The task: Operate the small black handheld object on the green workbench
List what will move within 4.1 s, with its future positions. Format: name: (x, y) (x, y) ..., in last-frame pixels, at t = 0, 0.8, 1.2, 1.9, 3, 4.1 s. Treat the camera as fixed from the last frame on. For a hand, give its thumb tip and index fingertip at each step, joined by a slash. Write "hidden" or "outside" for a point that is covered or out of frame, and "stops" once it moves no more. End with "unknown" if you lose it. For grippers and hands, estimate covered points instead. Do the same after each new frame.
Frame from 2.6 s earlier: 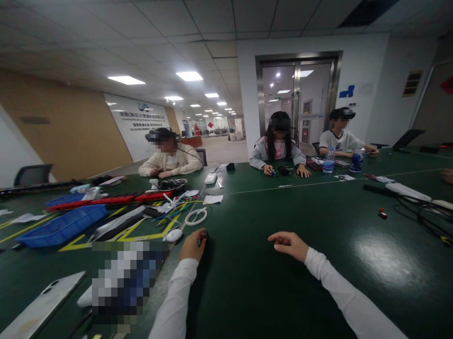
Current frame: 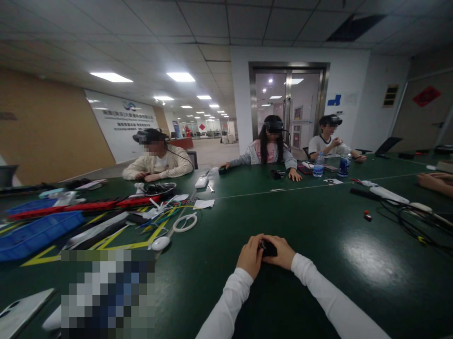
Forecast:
small black handheld device: (268, 248) (270, 280) (273, 293) (266, 282) (235, 261) (233, 252)
left hand: (260, 251)/(264, 236) (259, 296)/(263, 271) (260, 316)/(262, 289) (261, 298)/(260, 275) (232, 262)/(232, 247) (230, 249)/(234, 242)
right hand: (264, 261)/(261, 238) (269, 307)/(266, 274) (274, 322)/(270, 305) (274, 308)/(273, 298) (243, 266)/(244, 270) (240, 254)/(241, 259)

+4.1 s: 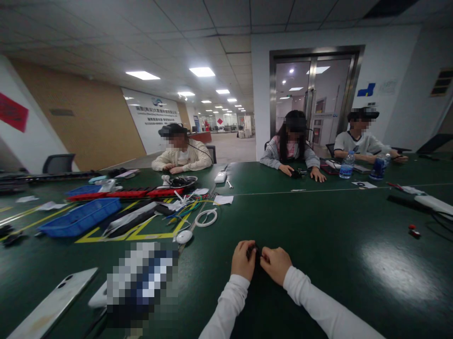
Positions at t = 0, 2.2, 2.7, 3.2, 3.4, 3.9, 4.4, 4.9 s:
small black handheld device: (253, 251) (216, 253) (216, 253) (216, 253) (226, 254) (245, 268) (297, 279) (293, 277)

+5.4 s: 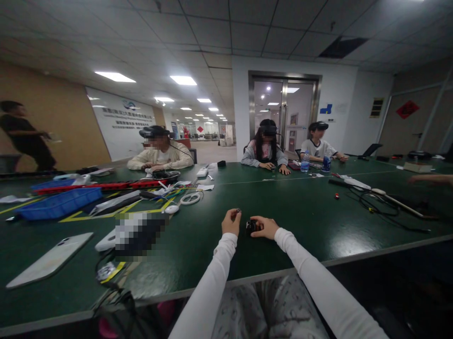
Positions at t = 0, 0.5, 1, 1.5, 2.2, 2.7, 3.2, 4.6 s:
small black handheld device: (253, 226) (230, 220) (207, 224) (207, 225) (207, 225) (189, 227) (259, 223) (208, 221)
left hand: (239, 213)/(239, 211) (231, 219)/(231, 216) (203, 221)/(201, 220) (206, 222)/(204, 221) (206, 222)/(204, 222) (189, 225)/(185, 225) (257, 224)/(259, 221) (207, 219)/(207, 216)
right hand: (252, 236)/(251, 218) (258, 227)/(258, 214) (268, 224)/(266, 218) (268, 225)/(266, 220) (268, 225)/(266, 221) (267, 225)/(265, 221) (262, 231)/(258, 215) (264, 224)/(262, 216)

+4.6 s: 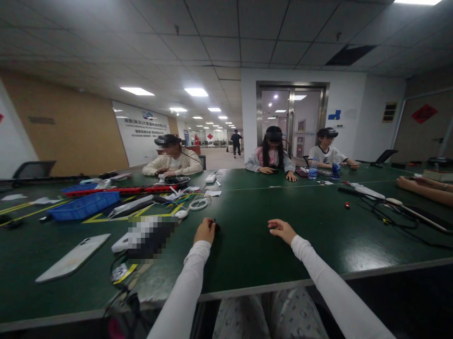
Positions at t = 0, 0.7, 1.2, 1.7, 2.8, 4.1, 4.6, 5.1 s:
small black handheld device: (215, 226) (203, 231) (202, 231) (247, 230) (239, 225) (203, 232) (202, 232) hidden
left hand: (215, 223)/(215, 221) (201, 229)/(200, 227) (203, 229)/(202, 228) (249, 231)/(250, 228) (240, 225)/(241, 222) (199, 228)/(198, 227) (197, 227)/(196, 227) unknown

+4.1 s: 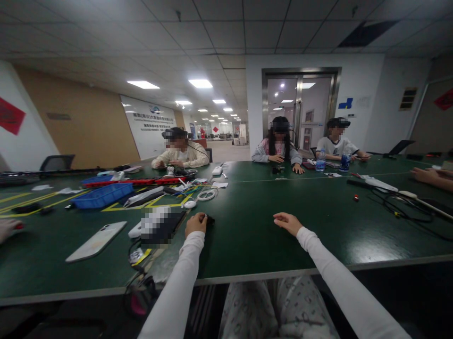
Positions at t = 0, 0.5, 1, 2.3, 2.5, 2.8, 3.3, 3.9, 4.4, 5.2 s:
small black handheld device: (210, 220) (209, 221) hidden (212, 221) (224, 221) (257, 221) (269, 221) (249, 215) (209, 217) (208, 219)

